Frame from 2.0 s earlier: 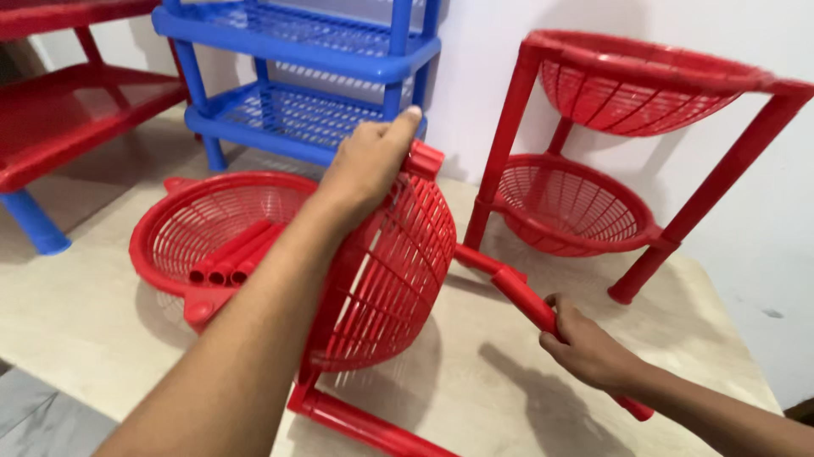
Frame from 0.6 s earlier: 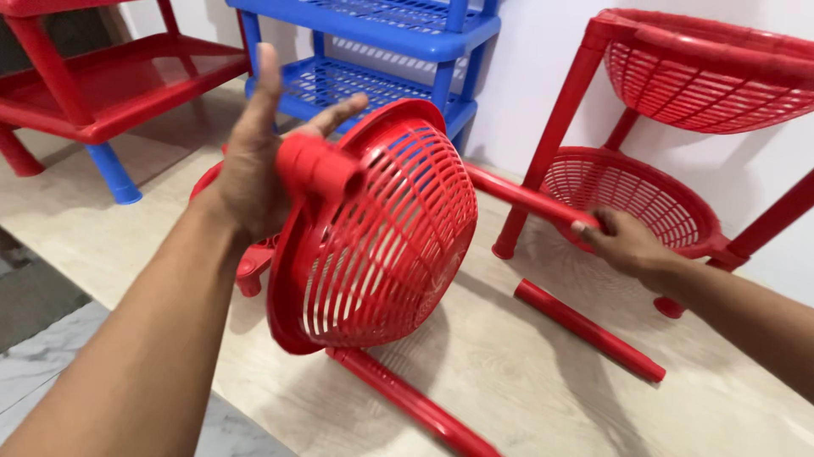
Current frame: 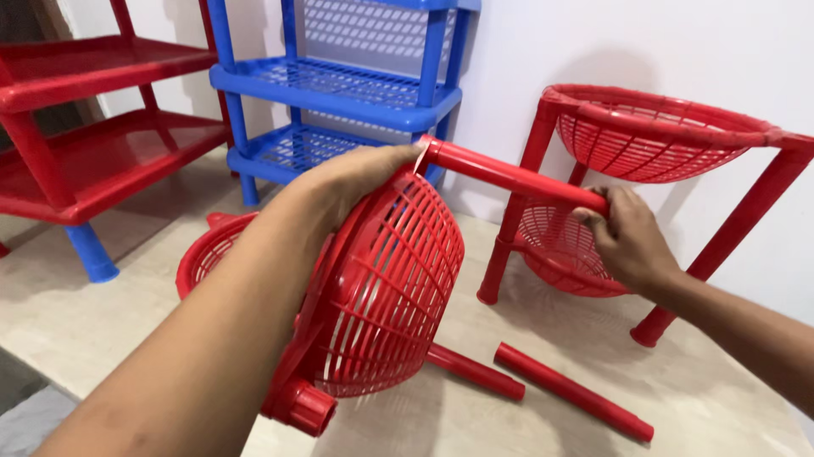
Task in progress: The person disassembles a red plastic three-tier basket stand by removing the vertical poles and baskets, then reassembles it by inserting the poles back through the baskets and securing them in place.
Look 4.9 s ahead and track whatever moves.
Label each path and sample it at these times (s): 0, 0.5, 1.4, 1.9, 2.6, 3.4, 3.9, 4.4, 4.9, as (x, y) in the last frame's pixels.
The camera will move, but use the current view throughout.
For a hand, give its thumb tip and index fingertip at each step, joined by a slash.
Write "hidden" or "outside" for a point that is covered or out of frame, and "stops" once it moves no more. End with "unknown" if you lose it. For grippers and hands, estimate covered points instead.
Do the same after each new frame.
red plastic basket: (379, 286) (387, 303) (393, 299) (397, 302) (394, 298) (393, 294) (392, 301) (384, 296) (370, 291)
red plastic pole: (521, 180) (535, 182) (507, 182) (523, 179) (525, 176) (538, 178) (551, 218) (591, 248) (629, 355)
red plastic pole: (468, 369) (489, 346) (484, 344) (489, 343) (489, 341) (485, 343) (490, 348) (485, 340) (482, 347)
left hand: (423, 148)/(423, 185) (411, 210)/(401, 212) (430, 145)/(423, 171) (431, 143)/(422, 165) (431, 147)/(431, 173) (431, 145)/(433, 177) (434, 147)/(436, 177) (419, 144)/(416, 171) (408, 151)/(410, 165)
right hand: (576, 211)/(588, 208) (500, 181)/(522, 197) (467, 197)/(503, 187) (481, 163)/(495, 203) (480, 178)/(514, 192) (484, 199)/(522, 188) (516, 178)/(523, 212) (506, 229)/(546, 222) (588, 329)/(600, 323)

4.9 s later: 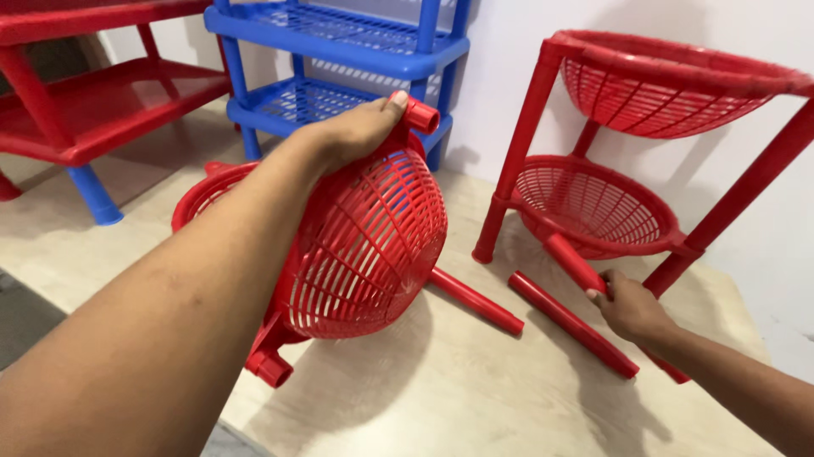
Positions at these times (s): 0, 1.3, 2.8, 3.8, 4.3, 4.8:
red plastic basket: (362, 241) (347, 275) (411, 261) stops
red plastic pole: (614, 305) (580, 318) stops
red plastic pole: (473, 300) (502, 297) (554, 166) (562, 168) (569, 183) (569, 176)
left hand: (401, 94)/(406, 112) (319, 151)/(384, 182) (437, 94)/(438, 121) (453, 93)/(443, 123) (452, 94)/(448, 134) (455, 93)/(453, 132)
right hand: (586, 289)/(600, 283) (498, 316)/(507, 289) (521, 172)/(539, 189) (456, 155)/(495, 135) (485, 119)/(503, 184) (470, 160)/(523, 158)

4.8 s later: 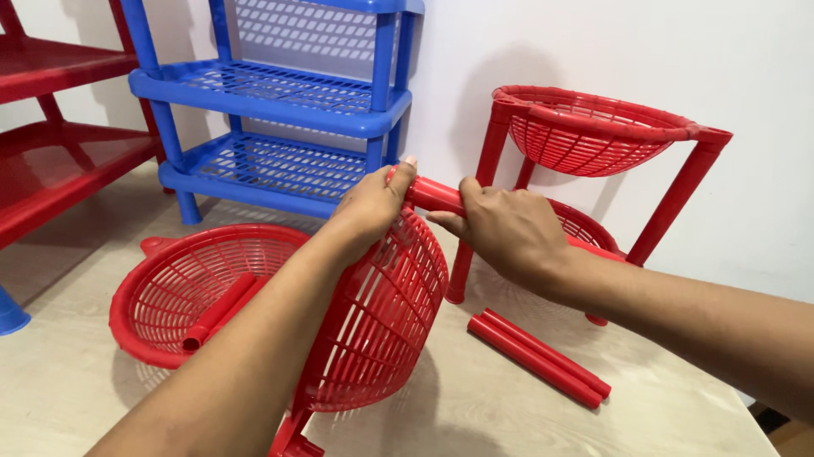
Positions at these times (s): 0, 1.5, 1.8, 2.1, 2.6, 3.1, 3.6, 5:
red plastic basket: (379, 317) (376, 315) (379, 317) (379, 320) (379, 326) (400, 338) (418, 360) (246, 236)
red plastic pole: (521, 228) (532, 254) (521, 243) (545, 271) (541, 292) (552, 294) (550, 334) (361, 252)
left hand: (409, 159)/(409, 191) (408, 162)/(402, 191) (410, 162)/(404, 197) (420, 171)/(411, 205) (437, 188)/(422, 210) (462, 207)/(433, 217) (486, 226)/(444, 239) (140, 206)/(56, 166)
right hand: (430, 220)/(478, 213) (478, 244)/(493, 270) (481, 255)/(498, 229) (490, 230)/(493, 266) (498, 276)/(508, 295) (520, 303)/(531, 262) (527, 358)/(544, 318) (355, 228)/(369, 241)

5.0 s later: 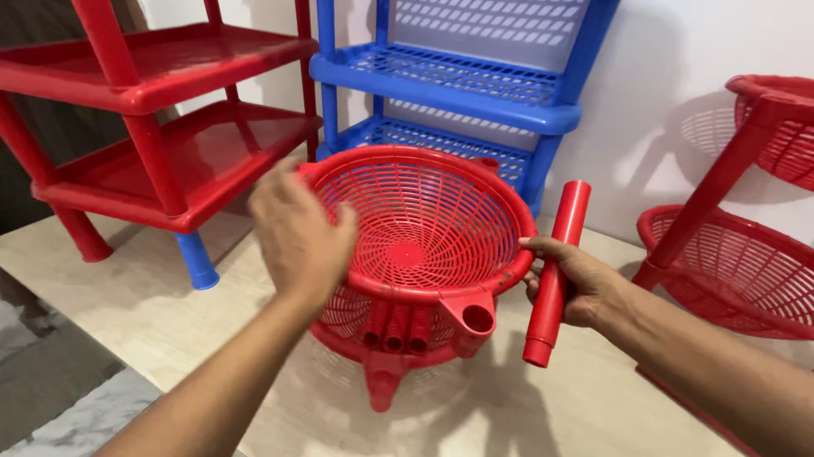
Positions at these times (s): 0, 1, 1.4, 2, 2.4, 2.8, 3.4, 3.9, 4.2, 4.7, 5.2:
red plastic basket: (413, 235) (409, 253) (415, 241) (404, 243) stops
red plastic pole: (693, 414) (693, 414) (693, 414) (693, 414) (693, 414) (697, 434) (613, 275) (408, 240) (412, 253) (434, 252) (434, 252)
red plastic pole: (740, 417) (740, 417) (740, 417) (740, 417) (740, 417) (732, 433) (671, 294) (461, 250) (441, 269) (434, 262) (427, 254)
red plastic pole: (557, 273) (430, 246) (410, 262) (387, 256) stops
left hand: (342, 200)/(290, 160) (332, 250)/(324, 252) (364, 218)/(352, 205) (520, 215)/(500, 210) (651, 365)/(650, 378) (656, 401)/(651, 415) (591, 243)/(570, 246) (423, 218)/(421, 230) (434, 244)/(434, 246) (481, 198)/(479, 201) (634, 220)/(622, 222)
right hand: (523, 240)/(531, 254) (426, 241)/(439, 252) (405, 256)/(431, 249) (655, 301)/(655, 289) (703, 415)/(715, 384) outside/(685, 417) (623, 265)/(600, 281) (446, 229)/(450, 231) (437, 251)/(441, 247) (507, 192)/(517, 207) (692, 170)/(730, 162)

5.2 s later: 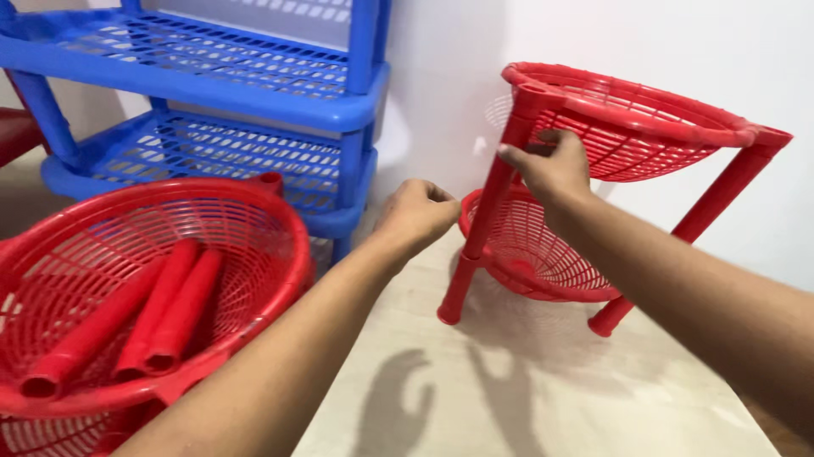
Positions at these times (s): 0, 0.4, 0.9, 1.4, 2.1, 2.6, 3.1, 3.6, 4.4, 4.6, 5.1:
red two-tier basket stand: (588, 190) (584, 199) (565, 206) (571, 212) (543, 204) (546, 180) (548, 181) (561, 183) stops
left hand: (458, 207)/(450, 208) (468, 233)/(446, 232) (531, 365)/(504, 282) (548, 369)/(513, 295) (603, 314)/(557, 290) (597, 250)/(554, 247) (616, 261)/(572, 233) (609, 245)/(589, 245) (615, 281)/(488, 217) (609, 305)/(529, 209) (571, 294)/(533, 244)
right hand: (505, 147)/(535, 137) (510, 138)/(514, 136) (628, 199)/(594, 174) (584, 258)/(581, 230) (583, 135)/(591, 150) (545, 139)/(568, 164) (543, 169)/(575, 162) (555, 104)/(579, 120) (551, 120)/(579, 124) (560, 113)/(573, 120) (554, 119)/(592, 124)

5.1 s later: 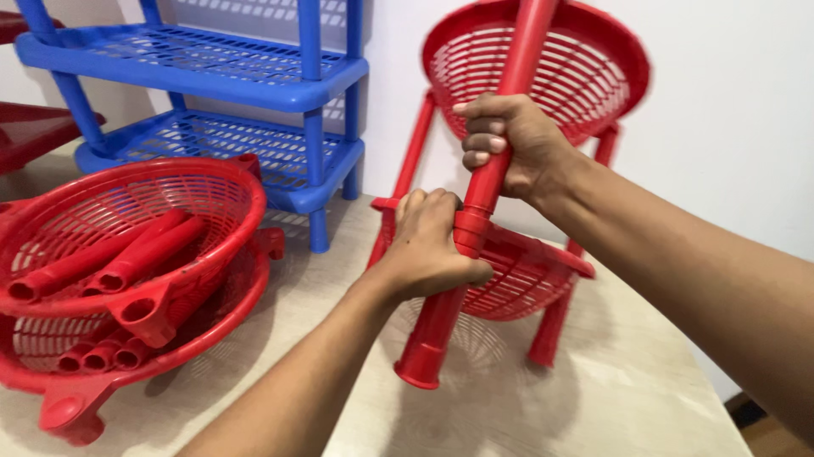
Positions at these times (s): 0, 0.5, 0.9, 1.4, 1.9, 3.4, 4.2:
red two-tier basket stand: (506, 171) (508, 174) (507, 185) (513, 184) (508, 183) (488, 151) (464, 152)
left hand: (484, 272)/(456, 226) (468, 273)/(448, 232) (457, 279)/(441, 225) (448, 280)/(435, 222) (413, 280)/(414, 205) (540, 277)/(468, 182) (470, 274)/(427, 204)
right hand: (463, 104)/(498, 107) (458, 108)/(471, 129) (441, 131)/(474, 136) (450, 93)/(470, 113) (587, 225)/(662, 234) (525, 102)/(539, 122) (446, 134)/(465, 134)

